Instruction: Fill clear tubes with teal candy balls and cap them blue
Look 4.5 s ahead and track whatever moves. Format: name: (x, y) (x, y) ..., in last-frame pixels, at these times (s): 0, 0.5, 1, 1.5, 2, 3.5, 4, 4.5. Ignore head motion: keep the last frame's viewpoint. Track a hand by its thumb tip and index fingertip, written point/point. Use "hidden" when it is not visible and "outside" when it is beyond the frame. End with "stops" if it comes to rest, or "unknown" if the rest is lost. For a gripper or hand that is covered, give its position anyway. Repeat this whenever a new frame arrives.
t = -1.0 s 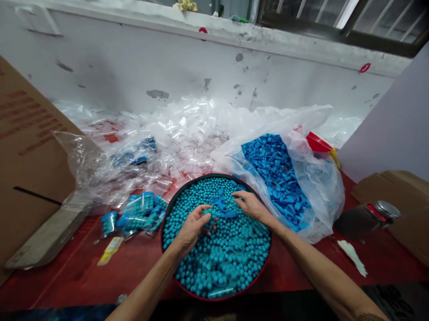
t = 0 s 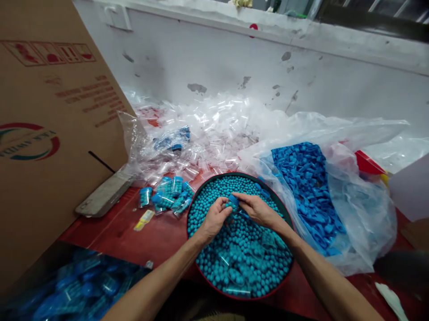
clear tube of teal candy balls: (229, 212) (231, 214) (232, 219) (235, 221) (234, 219) (183, 184) hidden hidden
clear tube of teal candy balls: hidden hidden hidden hidden hidden hidden (234, 249) (233, 239)
blue rubber cap: (233, 202) (232, 206) (234, 211) (237, 213) (236, 213) (186, 179) hidden hidden
left hand: (234, 208)/(232, 204) (237, 213)/(234, 199) (238, 216)/(239, 205) (240, 218)/(241, 207) (239, 215)/(238, 207) (192, 183)/(188, 173) (221, 257)/(232, 243) (228, 248)/(237, 237)
right hand: (240, 202)/(231, 195) (240, 210)/(233, 210) (242, 216)/(238, 223) (245, 217)/(240, 223) (245, 219)/(238, 213) (252, 204)/(249, 200) (247, 257)/(239, 240) (241, 242)/(239, 239)

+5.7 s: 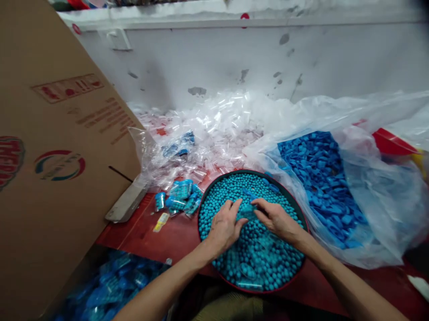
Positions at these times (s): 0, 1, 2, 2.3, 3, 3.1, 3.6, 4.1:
blue rubber cap: hidden (255, 189) (248, 203) (246, 204) (245, 207) (246, 205) (243, 209) (242, 203)
left hand: (245, 219)/(244, 204) (244, 208)/(241, 205) (249, 213)/(248, 203) (246, 208)/(244, 197) (248, 213)/(246, 197) (249, 214)/(247, 197) (247, 212)/(246, 203) (245, 210)/(242, 192)
right hand: (257, 213)/(249, 206) (255, 193)/(251, 187) (254, 206)/(245, 196) (253, 204)/(244, 200) (252, 207)/(243, 205) (252, 206)/(244, 206) (252, 216)/(244, 206) (245, 213)/(242, 193)

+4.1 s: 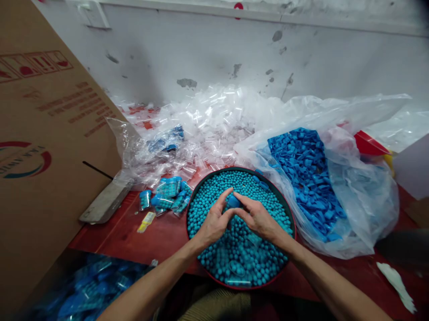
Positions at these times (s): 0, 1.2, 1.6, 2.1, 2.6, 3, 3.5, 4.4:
clear tube of teal candy balls: (233, 208) (173, 190) hidden hidden hidden hidden hidden hidden
blue rubber cap: (233, 202) (176, 182) hidden hidden hidden hidden hidden hidden
blue rubber cap: hidden hidden hidden hidden hidden (247, 199) (237, 196) (233, 206)
left hand: (235, 209)/(232, 190) (177, 186)/(174, 174) (235, 224)/(232, 217) (239, 217)/(235, 213) (235, 212)/(232, 208) (234, 214)/(236, 206) (234, 213)/(232, 203) (235, 211)/(235, 201)
right hand: (235, 212)/(232, 192) (237, 211)/(236, 203) (240, 216)/(238, 214) (242, 218)/(238, 217) (246, 200)/(250, 202) (254, 195)/(252, 185) (244, 203)/(238, 195) (240, 211)/(232, 205)

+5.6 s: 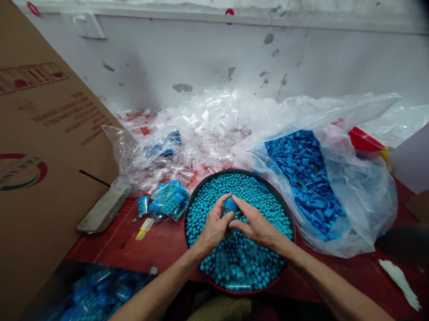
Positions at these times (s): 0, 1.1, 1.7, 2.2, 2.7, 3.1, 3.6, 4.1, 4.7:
clear tube of teal candy balls: (230, 211) hidden (164, 237) stops
clear tube of teal candy balls: hidden (277, 228) (268, 207) (244, 206) (238, 211) (231, 220) (227, 220) (231, 215) (229, 216)
blue rubber cap: (231, 204) hidden (170, 228) stops
blue rubber cap: hidden hidden hidden hidden hidden (242, 191) (246, 194) (235, 206) (231, 206)
right hand: (230, 225)/(229, 198) (279, 234)/(269, 218) (274, 214)/(268, 208) (260, 187)/(259, 187) (253, 193)/(249, 189) (248, 201)/(243, 200) (247, 199)/(248, 196) (240, 205)/(238, 209) (244, 214)/(234, 206)

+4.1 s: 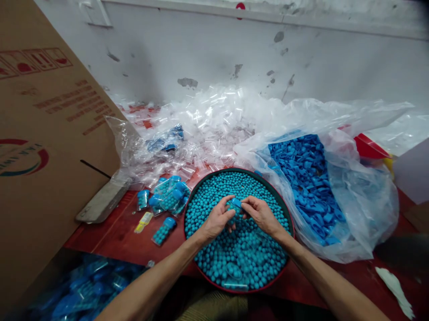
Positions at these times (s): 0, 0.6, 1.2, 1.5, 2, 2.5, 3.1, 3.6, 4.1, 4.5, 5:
clear tube of teal candy balls: (233, 213) (230, 214) (233, 219) (233, 220) (233, 221) (233, 221) (235, 220) (234, 221) (236, 223) (233, 217) (234, 222)
blue rubber cap: (237, 204) (233, 204) (234, 211) (235, 212) (235, 213) (235, 214) (237, 212) (235, 214) (239, 216) (236, 211) (234, 214)
left hand: (238, 210)/(236, 198) (236, 210)/(237, 199) (239, 216)/(240, 204) (239, 220)/(239, 204) (238, 219)/(237, 206) (237, 222)/(235, 205) (240, 222)/(238, 203) (239, 224)/(239, 207) (241, 225)/(239, 212) (240, 220)/(234, 200) (241, 220)/(240, 208)
right hand: (242, 204)/(240, 208) (246, 213)/(236, 205) (246, 220)/(237, 220) (245, 218)/(239, 217) (243, 218)/(236, 211) (243, 218)/(240, 220) (246, 216)/(240, 212) (243, 220)/(237, 217) (249, 211)/(244, 197) (241, 220)/(240, 197) (233, 238)/(233, 206)

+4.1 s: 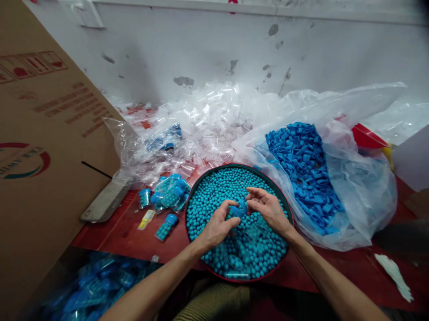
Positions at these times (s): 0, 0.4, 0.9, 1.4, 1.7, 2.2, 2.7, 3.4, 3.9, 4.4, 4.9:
clear tube of teal candy balls: (235, 216) (232, 211) (233, 215) (223, 206) (172, 192) hidden hidden hidden hidden hidden hidden
clear tube of teal candy balls: hidden hidden hidden hidden hidden (258, 206) (236, 204) (242, 205) (235, 206) stops
blue rubber cap: (238, 210) (234, 205) (233, 207) (224, 199) (175, 185) hidden hidden hidden hidden hidden hidden
handful of blue rubber caps: hidden hidden hidden hidden hidden hidden hidden hidden (300, 184) (288, 171) (266, 163)
left hand: (240, 217)/(238, 206) (238, 212)/(232, 194) (240, 213)/(239, 202) (230, 204)/(226, 198) (185, 190)/(179, 177) (251, 209)/(257, 200) (241, 200)/(240, 197) (248, 201)/(246, 197) (238, 197)/(238, 194) stops
right hand: (247, 203)/(243, 191) (239, 213)/(238, 191) (233, 231)/(231, 199) (231, 224)/(230, 194) (265, 223)/(255, 212) (268, 212)/(261, 207) (243, 202)/(242, 194) (257, 170)/(252, 177) (295, 179)/(296, 175) (287, 166)/(287, 166) (275, 167)/(271, 167)

